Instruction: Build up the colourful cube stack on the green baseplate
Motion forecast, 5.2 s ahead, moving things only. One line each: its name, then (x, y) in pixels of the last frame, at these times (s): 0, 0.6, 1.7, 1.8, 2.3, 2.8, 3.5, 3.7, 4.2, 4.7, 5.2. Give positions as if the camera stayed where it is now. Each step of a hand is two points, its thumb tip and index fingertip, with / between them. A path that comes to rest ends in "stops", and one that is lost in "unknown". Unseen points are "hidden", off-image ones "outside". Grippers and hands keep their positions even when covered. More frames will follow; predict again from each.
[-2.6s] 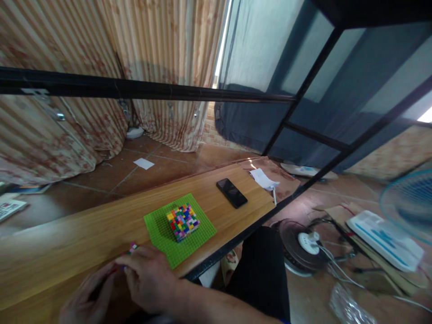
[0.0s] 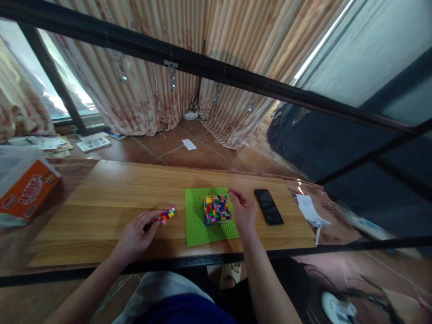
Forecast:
small red cube: hidden hidden (223, 208) (227, 203) (218, 199) (219, 198) (217, 197) hidden hidden hidden hidden
left hand: (161, 222)/(164, 214) (159, 224)/(162, 212) (176, 219)/(174, 206) (177, 216)/(176, 206) (176, 216)/(179, 209) (176, 217)/(179, 210) (177, 218)/(179, 210) (177, 218)/(180, 209) (174, 217)/(177, 207) (172, 217)/(173, 203) (170, 216)/(172, 214)
right hand: (228, 193)/(225, 192) (160, 222)/(153, 222) (224, 210)/(220, 208) (227, 205)/(224, 203) (220, 199)/(218, 197) (219, 201)/(220, 194) (217, 198)/(218, 194) (218, 199)/(218, 194) (192, 211)/(186, 206) (173, 210)/(175, 205) (173, 213)/(174, 213)

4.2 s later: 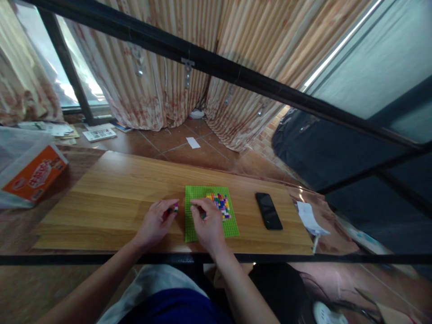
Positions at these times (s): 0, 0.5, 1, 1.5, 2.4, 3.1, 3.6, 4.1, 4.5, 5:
small pale pink cube: hidden (178, 204) (175, 208) (199, 207) (220, 197) (220, 196) hidden hidden hidden hidden
right hand: (195, 208)/(189, 203) (175, 206)/(177, 201) (175, 209)/(176, 208) (201, 207)/(199, 206) (222, 199)/(219, 196) (221, 194)/(222, 192) (221, 195)/(221, 194) (181, 212)/(177, 206) (180, 210)/(172, 211) (180, 211)/(174, 212)

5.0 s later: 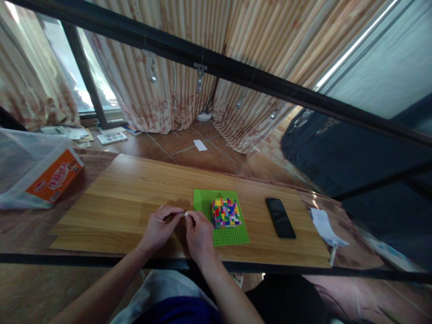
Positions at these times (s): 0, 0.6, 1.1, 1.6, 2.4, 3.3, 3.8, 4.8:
small white cube: (186, 214) (239, 201) (228, 199) (228, 199) (229, 198) hidden hidden hidden
small green cube: hidden hidden hidden hidden hidden (183, 210) (192, 210) (232, 201)
right hand: (189, 215)/(182, 216) (241, 203)/(236, 204) (232, 199)/(229, 205) (231, 199)/(226, 201) (230, 200)/(226, 201) (186, 214)/(180, 212) (195, 211)/(190, 211) (234, 203)/(229, 200)

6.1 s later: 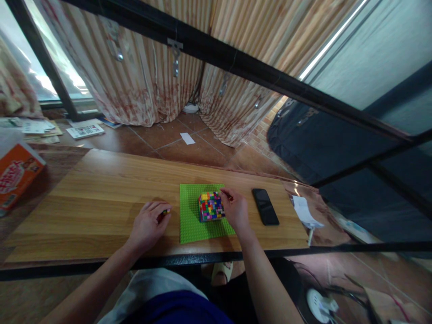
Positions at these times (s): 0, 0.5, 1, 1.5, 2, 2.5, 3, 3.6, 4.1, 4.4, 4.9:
small peach cube: (169, 211) (169, 211) (169, 210) (167, 207) (166, 208) (165, 210) (200, 208) (219, 197) (219, 197) (219, 197) hidden
left hand: (171, 213)/(172, 210) (171, 213)/(173, 211) (170, 212)/(172, 210) (164, 210)/(167, 205) (164, 210)/(165, 204) (163, 210)/(165, 211) stops
right hand: (221, 193)/(217, 192) (218, 191)/(215, 193) (220, 190)/(215, 192) (178, 213)/(169, 208) (166, 210)/(161, 208) (167, 211)/(161, 213) (201, 210)/(196, 208) (221, 198)/(217, 193) (220, 198)/(216, 193) (220, 198)/(216, 193) (222, 192)/(221, 189)

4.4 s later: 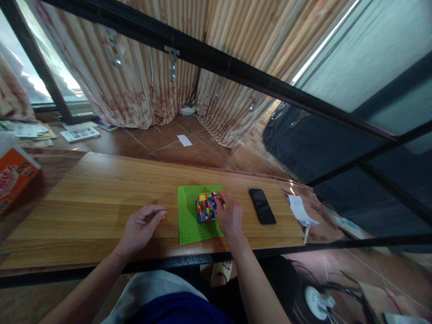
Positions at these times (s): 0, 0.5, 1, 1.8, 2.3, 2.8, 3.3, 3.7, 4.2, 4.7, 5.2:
small orange cube: hidden hidden (165, 213) (163, 212) (163, 211) (221, 193) (218, 192) (215, 191) hidden hidden hidden
left hand: (165, 214)/(165, 213) (165, 214)/(166, 212) (166, 214)/(166, 213) (161, 212)/(165, 209) (162, 212)/(165, 208) (165, 215)/(165, 210) (166, 215)/(165, 210) (167, 215)/(166, 210) (167, 215)/(167, 210) (167, 216)/(166, 210) (159, 221)/(159, 208)
right hand: (218, 199)/(214, 194) (219, 193)/(218, 190) (216, 193)/(215, 192) (162, 216)/(157, 212) (164, 213)/(160, 214) (223, 195)/(217, 192) (219, 194)/(212, 190) (217, 194)/(210, 189) (217, 194)/(209, 191) (213, 210)/(217, 188) (202, 217)/(214, 186)

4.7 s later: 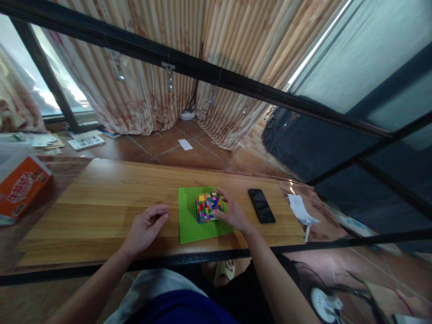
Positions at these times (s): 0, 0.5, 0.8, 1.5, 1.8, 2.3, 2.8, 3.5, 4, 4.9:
green baseplate with colourful cube stack: (204, 213) (199, 209) stops
small green cube: hidden hidden hidden hidden (164, 215) (158, 216) (154, 219) (212, 194) (212, 191) (210, 190)
left hand: (168, 215)/(168, 211) (161, 221)/(161, 209) (160, 230)/(162, 212) (158, 222)/(162, 213) (159, 223)/(161, 213) (154, 223)/(157, 218) (153, 223)/(153, 222) (154, 221)/(153, 219) stops
right hand: (213, 210)/(216, 188) (202, 216)/(213, 187) (199, 215)/(207, 188) (168, 219)/(163, 217) (167, 219)/(160, 217) (158, 219)/(156, 216) (156, 220)/(150, 219) (214, 196)/(210, 195) (212, 194)/(209, 192) (211, 189)/(207, 193)

